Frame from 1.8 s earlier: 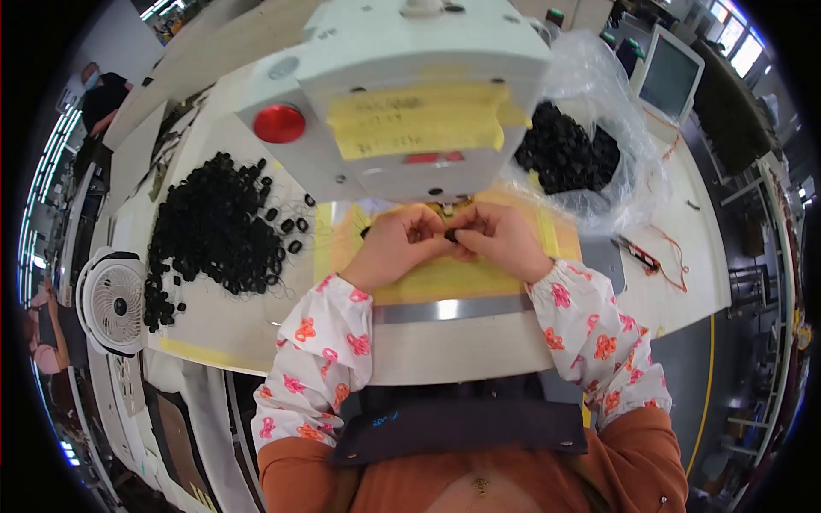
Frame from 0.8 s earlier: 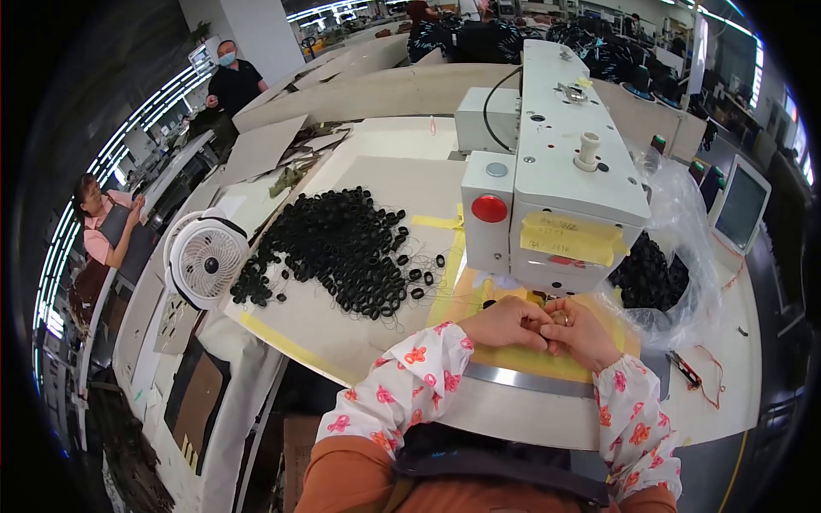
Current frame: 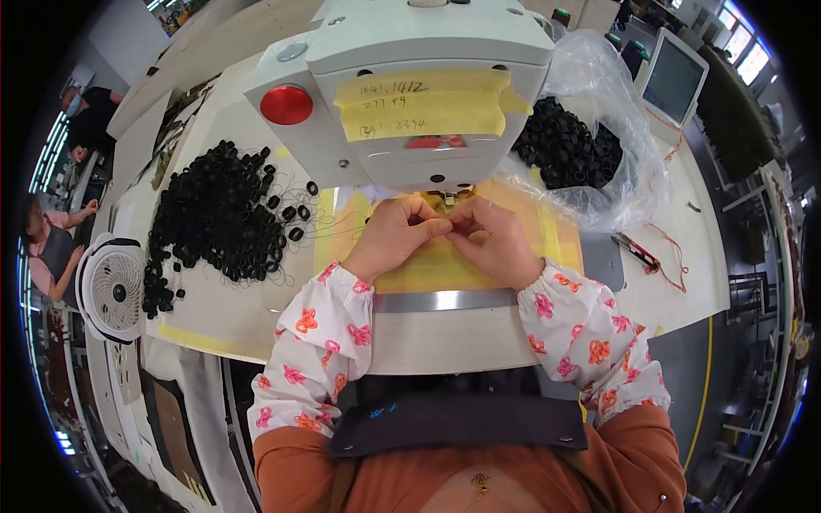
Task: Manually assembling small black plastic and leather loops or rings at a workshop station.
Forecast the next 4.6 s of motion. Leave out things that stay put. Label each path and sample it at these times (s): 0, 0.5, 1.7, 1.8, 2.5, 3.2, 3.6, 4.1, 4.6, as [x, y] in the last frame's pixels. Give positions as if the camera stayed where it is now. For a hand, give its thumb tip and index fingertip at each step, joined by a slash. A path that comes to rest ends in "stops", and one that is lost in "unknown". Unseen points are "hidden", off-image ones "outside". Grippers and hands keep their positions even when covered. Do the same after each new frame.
small black leather loop: [449, 224] [446, 209] [446, 201] [443, 202] [443, 205] [452, 200] hidden hidden hidden
small black leather loop: hidden hidden hidden hidden hidden hidden hidden [454, 246] [445, 212]
left hand: [449, 227]/[433, 230] [442, 218]/[433, 209] [432, 205]/[426, 202] [433, 205]/[428, 200] [435, 207]/[429, 201] [442, 202]/[435, 196] [455, 242]/[461, 237] [445, 216]/[443, 223] [439, 220]/[436, 211]
right hand: [449, 235]/[457, 220] [456, 215]/[461, 206] [462, 201]/[466, 199] [462, 201]/[467, 201] [460, 204]/[466, 204] [466, 204]/[474, 198] [462, 209]/[468, 206] [458, 251]/[451, 243] [458, 216]/[465, 212]

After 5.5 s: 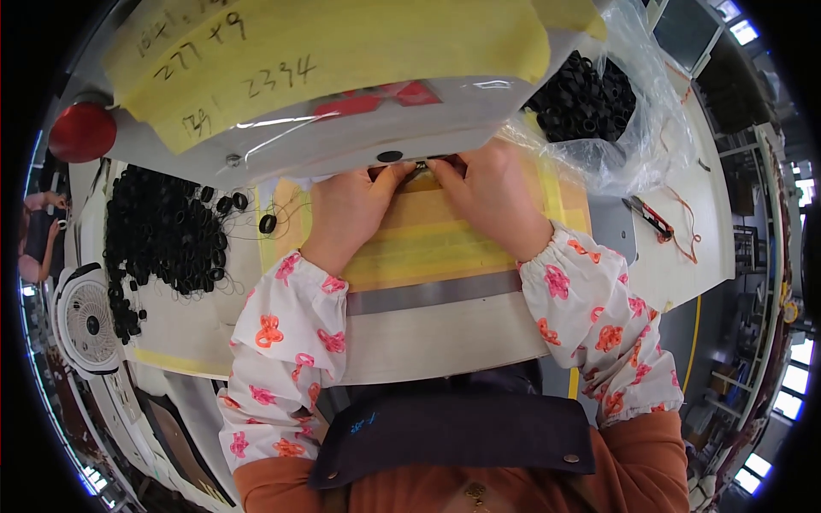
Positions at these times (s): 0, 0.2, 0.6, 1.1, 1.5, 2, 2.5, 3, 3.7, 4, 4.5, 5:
small black leather loop: [419, 165] [421, 166] [419, 166] [419, 165] [428, 160] [358, 196] hidden hidden hidden hidden hidden hidden
small black leather loop: hidden hidden hidden hidden hidden hidden hidden hidden [445, 152] [424, 174] [426, 168] [420, 172]
left hand: [406, 166]/[398, 157] [405, 165]/[395, 152] [404, 167]/[396, 158] [405, 167]/[393, 158] [408, 160]/[400, 156] [341, 187]/[326, 201] [379, 178]/[371, 161] [391, 166]/[375, 156] [405, 165]/[391, 164] [398, 159]/[394, 152] [380, 172]/[376, 165] [387, 178]/[378, 178]
right hand: [443, 160]/[449, 159] [442, 161]/[447, 157] [441, 162]/[446, 158] [440, 160]/[447, 156] [442, 154]/[445, 149] [434, 149]/[448, 145] [513, 100]/[511, 91] [521, 104]/[520, 91] [459, 157]/[451, 142] [429, 182]/[422, 168] [430, 175]/[428, 162] [427, 180]/[420, 165]

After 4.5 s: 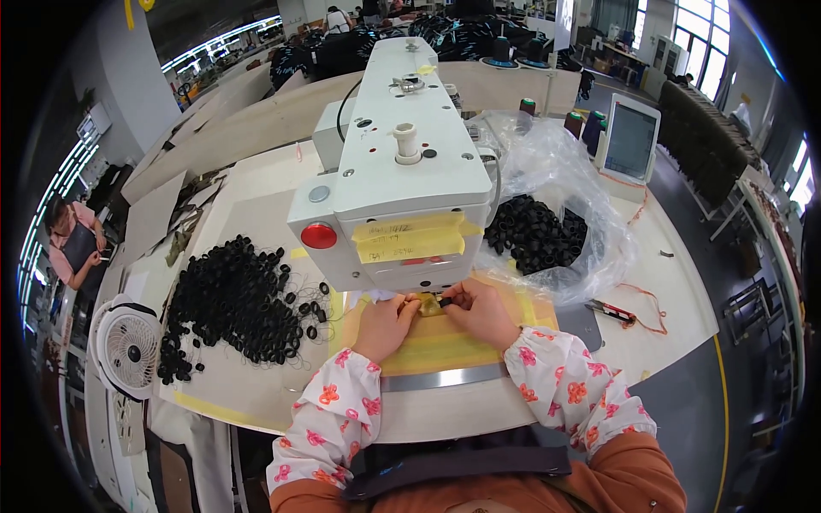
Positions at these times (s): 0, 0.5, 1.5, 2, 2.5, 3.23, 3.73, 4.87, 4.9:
small black leather loop: [445, 301] [441, 304] [441, 306] [429, 313] [435, 299] [431, 313] [432, 308] [439, 296] [439, 295]
left hand: [414, 304]/[412, 300] [419, 308]/[413, 308] [435, 317]/[434, 302] [433, 321]/[429, 311] [426, 302]/[429, 306] [429, 317]/[428, 316] [431, 317]/[427, 311] [431, 299]/[426, 295] [431, 299]/[426, 295]
right hand: [448, 306]/[447, 297] [445, 309]/[441, 299] [444, 305]/[438, 298] [442, 321]/[439, 309] [441, 306]/[444, 296] [440, 322]/[439, 318] [443, 314]/[443, 310] [452, 295]/[454, 291] [452, 295]/[453, 291]

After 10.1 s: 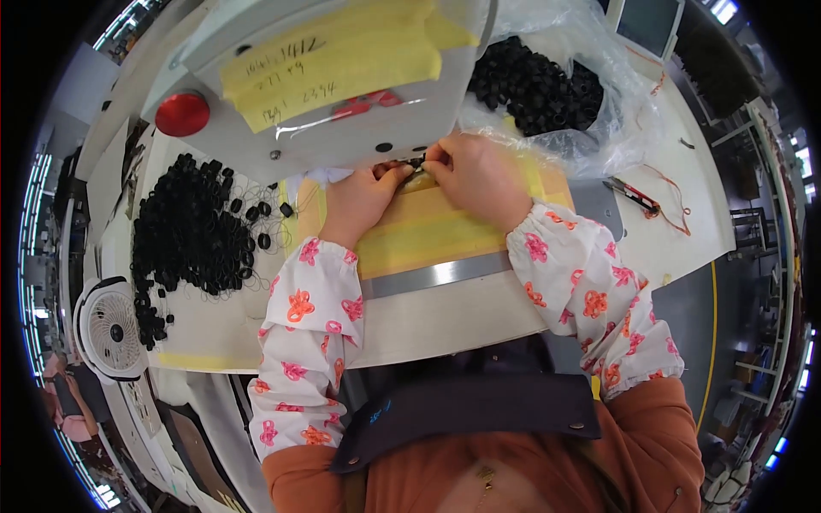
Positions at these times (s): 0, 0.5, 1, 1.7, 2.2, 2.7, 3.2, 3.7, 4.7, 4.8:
small black leather loop: [416, 163] [327, 213] [279, 232] stops
small black leather loop: hidden hidden hidden [426, 176] [426, 203] [410, 191] [409, 179] [412, 172] stops
left hand: [405, 169]/[393, 170] [315, 201]/[307, 216] [400, 184]/[391, 165] [386, 176]/[393, 172] [429, 217]/[425, 187] [417, 199]/[404, 195] [407, 189]/[398, 178] [405, 176]/[394, 169] [402, 176]/[396, 174] [397, 176]/[394, 175]
right hand: [431, 162]/[437, 157] [475, 109]/[483, 104] [470, 104]/[469, 90] [430, 182]/[425, 167] [429, 201]/[431, 186] [425, 201]/[423, 194] [421, 184]/[423, 172] [429, 170]/[431, 166] stops

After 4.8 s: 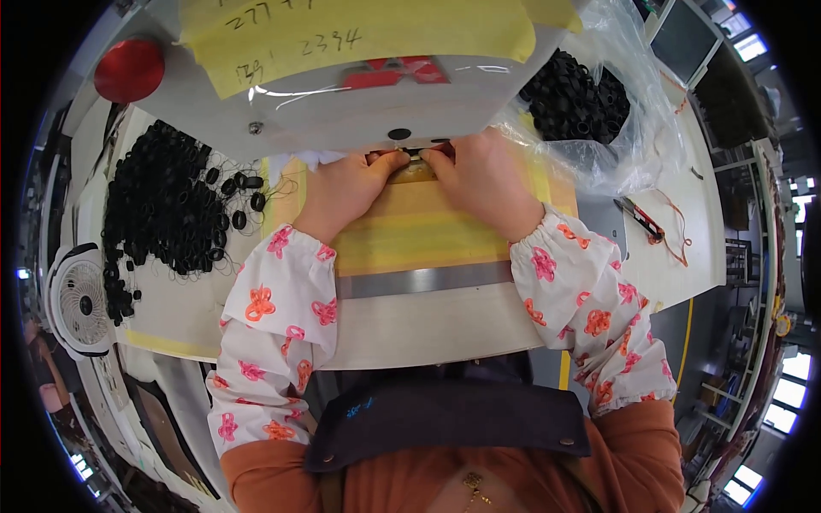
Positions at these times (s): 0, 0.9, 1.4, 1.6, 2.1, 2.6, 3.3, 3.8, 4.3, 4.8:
small black leather loop: hidden hidden [415, 194] [406, 246] [413, 167] [422, 155] [420, 157] [420, 150] [418, 143] [310, 189]
left hand: [402, 154]/[397, 153] [394, 173]/[391, 163] [404, 169]/[411, 154] [410, 185]/[414, 179] [409, 176]/[407, 157] [411, 163]/[401, 159] [406, 157]/[396, 155] [411, 150]/[387, 161] [409, 148]/[392, 153] [290, 179]/[277, 200]
right hand: [435, 149]/[445, 144] [425, 157]/[443, 154] [415, 195]/[417, 182] [410, 257]/[405, 244] [421, 176]/[425, 168] [440, 154]/[447, 151] [441, 152]/[448, 148] [438, 147]/[447, 144] [438, 143]/[445, 139] [434, 148]/[447, 150]

